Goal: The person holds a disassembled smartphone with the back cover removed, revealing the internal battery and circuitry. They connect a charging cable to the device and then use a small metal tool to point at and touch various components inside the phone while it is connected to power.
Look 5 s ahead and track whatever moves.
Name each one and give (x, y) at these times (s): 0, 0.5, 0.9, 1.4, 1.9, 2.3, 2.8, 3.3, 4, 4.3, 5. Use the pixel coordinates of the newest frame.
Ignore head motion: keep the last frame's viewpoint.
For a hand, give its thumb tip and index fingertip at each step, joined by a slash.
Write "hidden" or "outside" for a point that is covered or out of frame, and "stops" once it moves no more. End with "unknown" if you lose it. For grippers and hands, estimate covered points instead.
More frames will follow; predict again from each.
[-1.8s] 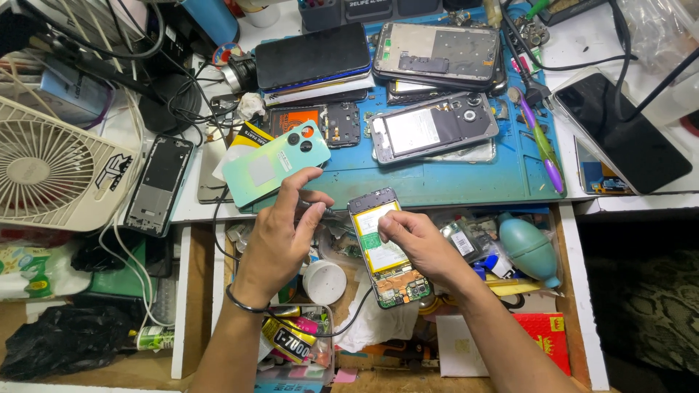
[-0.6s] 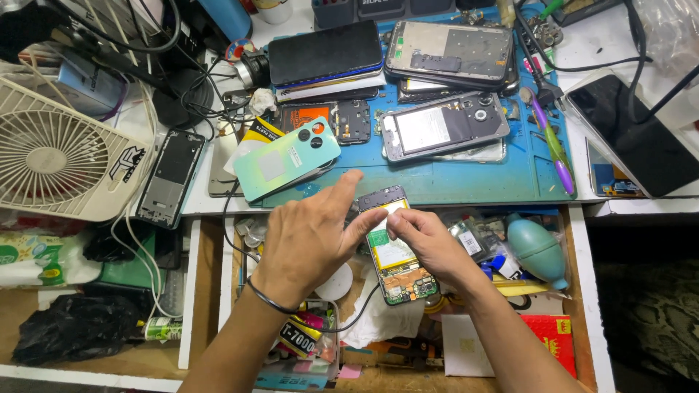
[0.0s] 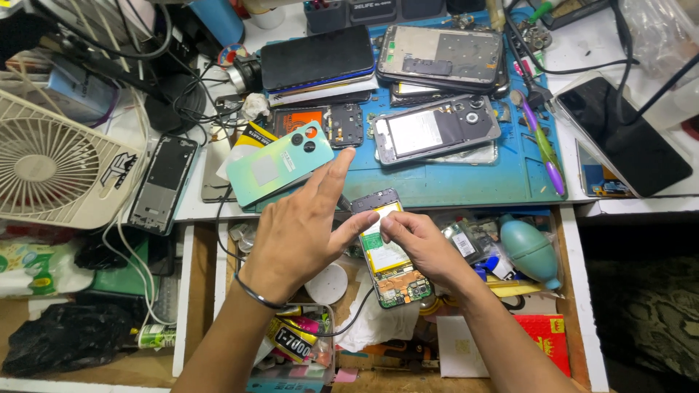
small metal precision screwdriver: (343, 203) (344, 205) (343, 201) (334, 194) (324, 174) (344, 202) (351, 200) (345, 191) (340, 159) (298, 179) (336, 179)
left hand: (374, 212)/(347, 147) (378, 214)/(351, 149) (372, 207)/(352, 154) (334, 196)/(340, 155) (323, 191)/(335, 159) (340, 206)/(347, 200) (339, 203)/(344, 202) (336, 198)/(345, 192) (348, 164)/(348, 164) (319, 185)/(311, 155) (344, 205)/(344, 214)

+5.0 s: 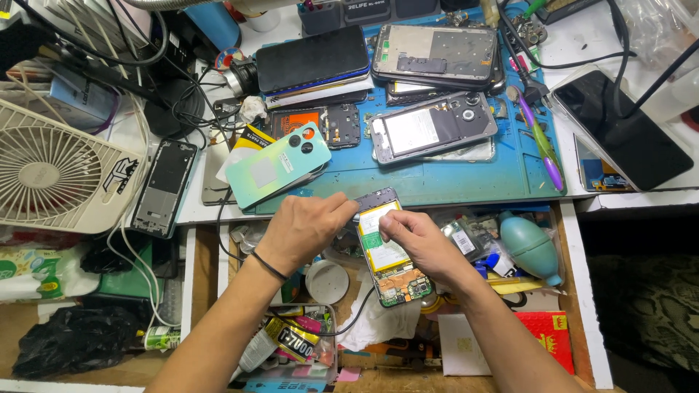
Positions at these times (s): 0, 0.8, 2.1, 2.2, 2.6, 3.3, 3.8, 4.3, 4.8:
opened smartphone with yellow-edged battery: (390, 248) (391, 250) (371, 249) (357, 246) (313, 234) stops
small metal precision screwdriver: (331, 181) (365, 179) (315, 242) (297, 242) (251, 244) stops
left hand: (341, 206)/(340, 215) (354, 187)/(358, 179) (357, 241)/(328, 252) (342, 238)/(312, 250) (294, 232)/(269, 250) stops
right hand: (379, 222)/(383, 248) (378, 223)/(385, 249) (395, 218)/(407, 242) (401, 214)/(412, 240) (358, 173)/(377, 180) (363, 170)/(372, 174) (366, 174)/(368, 174) (368, 171)/(371, 172) (373, 164)/(372, 169)

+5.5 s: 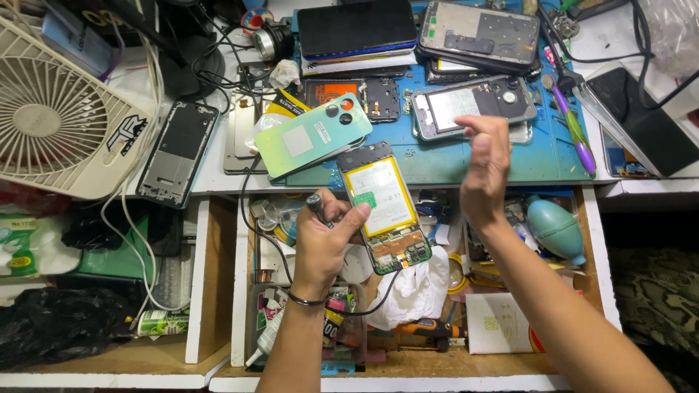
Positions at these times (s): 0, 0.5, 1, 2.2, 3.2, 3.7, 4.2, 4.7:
opened smartphone with yellow-edged battery: (383, 207) (410, 224) (444, 234) (448, 250) (451, 253) (483, 247) (486, 249) (478, 250)
small metal precision screwdriver: (319, 211) (343, 219) (383, 231) hidden hidden (482, 231) hidden hidden
left hand: (365, 203)/(335, 219) (396, 219)/(357, 229) (416, 227)/(389, 242) (435, 202)/(498, 144) (429, 207)/(490, 130) (442, 183)/(481, 78) (449, 208)/(513, 112) (440, 198)/(535, 128)
right hand: (487, 140)/(454, 122) (494, 187)/(472, 189) (460, 208)/(411, 203) (448, 222)/(419, 222) (451, 220)/(420, 216) (501, 206)/(448, 172) (496, 215)/(433, 221) (484, 215)/(436, 235)

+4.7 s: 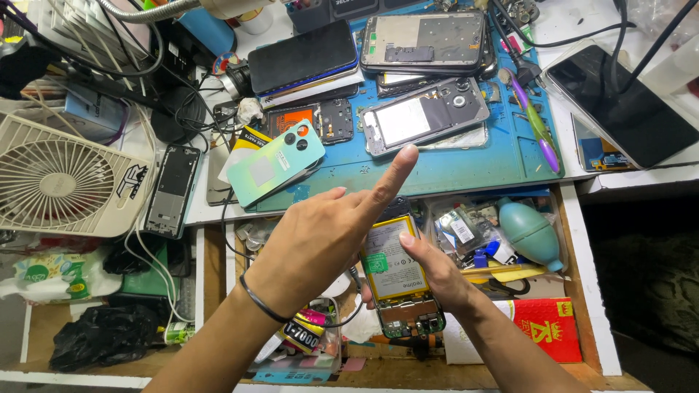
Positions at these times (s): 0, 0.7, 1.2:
left hand: (352, 223)/(405, 156) (350, 238)/(400, 172) (348, 233)/(391, 171)
right hand: (401, 235)/(363, 256) (390, 240)/(366, 244) (386, 241)/(362, 245)

